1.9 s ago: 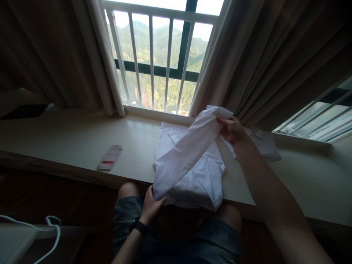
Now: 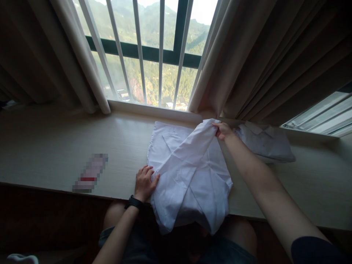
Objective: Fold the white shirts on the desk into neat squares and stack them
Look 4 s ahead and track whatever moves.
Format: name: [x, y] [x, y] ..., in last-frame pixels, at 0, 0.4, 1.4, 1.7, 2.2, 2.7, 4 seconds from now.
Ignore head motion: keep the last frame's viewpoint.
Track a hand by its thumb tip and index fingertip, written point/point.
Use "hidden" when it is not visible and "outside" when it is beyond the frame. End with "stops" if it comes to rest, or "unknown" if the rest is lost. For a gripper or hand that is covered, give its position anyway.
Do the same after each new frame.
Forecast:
left hand: [158, 175]/[155, 174] [159, 175]/[156, 171] [159, 174]/[157, 170] [160, 173]/[157, 170] [159, 174]/[155, 174] [157, 174]/[153, 175] [154, 201]/[144, 202]
right hand: [212, 124]/[212, 122] [207, 129]/[206, 128] [181, 130]/[181, 130] [210, 145]/[208, 141] [223, 190]/[226, 191] [225, 204]/[226, 210] [215, 223]/[214, 215]

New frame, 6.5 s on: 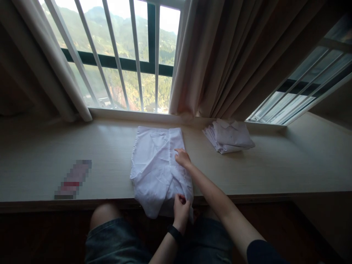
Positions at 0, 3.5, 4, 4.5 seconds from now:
white long-sleeved shirt: [161, 171] [172, 173] [172, 161] [173, 165]
left hand: [191, 199]/[185, 199] [121, 156]/[123, 156] unknown
right hand: [176, 155]/[175, 150] [222, 189]/[224, 186] [217, 183]/[218, 180] [226, 188]/[231, 187]

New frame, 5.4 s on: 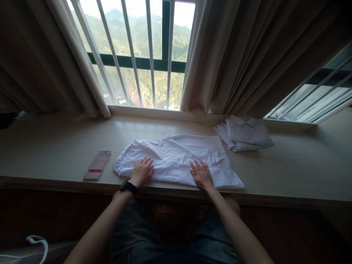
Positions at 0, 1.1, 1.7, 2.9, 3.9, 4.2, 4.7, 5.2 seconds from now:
white long-sleeved shirt: [177, 161] [174, 162] [173, 160] [171, 158] [171, 158] [169, 157] [167, 158] [172, 162]
left hand: [152, 167]/[153, 161] [139, 146]/[134, 140] [136, 147]/[136, 146] [150, 148]/[151, 143] [166, 169]/[168, 160] stops
right hand: [192, 171]/[190, 163] [166, 136]/[167, 132] [156, 149]/[153, 144] [181, 168]/[179, 160] [225, 169]/[223, 165] [219, 153]/[221, 152] [218, 149]/[220, 147] [200, 136]/[198, 133]

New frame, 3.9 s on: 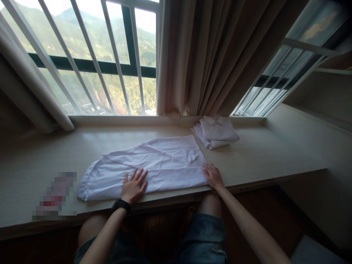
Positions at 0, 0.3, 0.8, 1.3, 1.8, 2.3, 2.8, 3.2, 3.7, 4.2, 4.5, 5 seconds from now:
white long-sleeved shirt: [150, 169] [148, 168] [147, 168] [153, 171] [156, 167] [148, 174] [150, 174] [156, 176] [156, 176] [157, 176] [156, 176] [149, 175]
left hand: [146, 181]/[148, 170] [146, 181]/[148, 170] [145, 180]/[146, 169] [145, 179]/[147, 168] [145, 179]/[146, 169] [145, 180]/[145, 169] [143, 180]/[144, 170] [143, 169]/[147, 162] [142, 174]/[144, 164] [106, 160]/[108, 162] [106, 162]/[108, 163] [155, 177]/[156, 168]
right hand: [204, 169]/[202, 165] [197, 154]/[199, 152] [196, 150]/[198, 147] [179, 139]/[177, 136] [182, 137]/[184, 137] [202, 172]/[195, 168] [206, 170]/[201, 165] [205, 172]/[201, 166] [205, 172]/[201, 166] [206, 172]/[203, 167] [207, 172]/[203, 167] [202, 170]/[199, 163]

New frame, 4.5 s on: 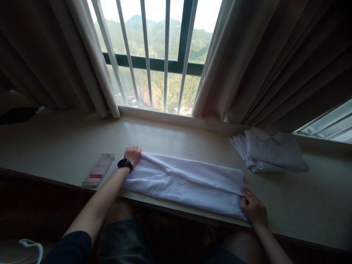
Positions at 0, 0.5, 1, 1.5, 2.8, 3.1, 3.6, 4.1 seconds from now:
left hand: [139, 153]/[140, 154] [181, 185]/[184, 174] [177, 183]/[181, 174] [177, 184]/[182, 174] [166, 182]/[163, 177] [162, 183]/[158, 184] [182, 185]/[183, 173] [182, 187]/[182, 176]
right hand: [245, 199]/[240, 190] [238, 194]/[235, 184] [240, 187]/[246, 185] [245, 184]/[246, 186] [249, 191]/[251, 192] [247, 192]/[249, 194] [240, 183]/[245, 190] [237, 181]/[241, 185]

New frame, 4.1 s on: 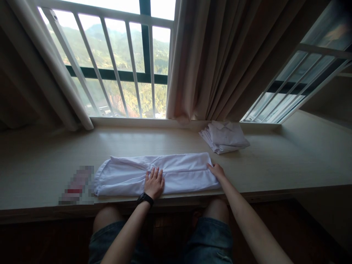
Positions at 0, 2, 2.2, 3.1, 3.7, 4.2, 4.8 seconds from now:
white long-sleeved shirt: [157, 175] [137, 178] [140, 178] [145, 178] [143, 179] [143, 178] [141, 182]
left hand: [164, 179]/[163, 170] [152, 184]/[153, 177] [143, 179]/[144, 178] [156, 175]/[156, 169] [159, 170]/[158, 167] [159, 172]/[159, 173] [167, 184]/[167, 173]
right hand: [207, 164]/[211, 167] [161, 168]/[159, 168] [172, 180]/[172, 172] [186, 203]/[179, 194] [182, 206]/[179, 194] [183, 204]/[182, 190] [169, 177]/[166, 168]

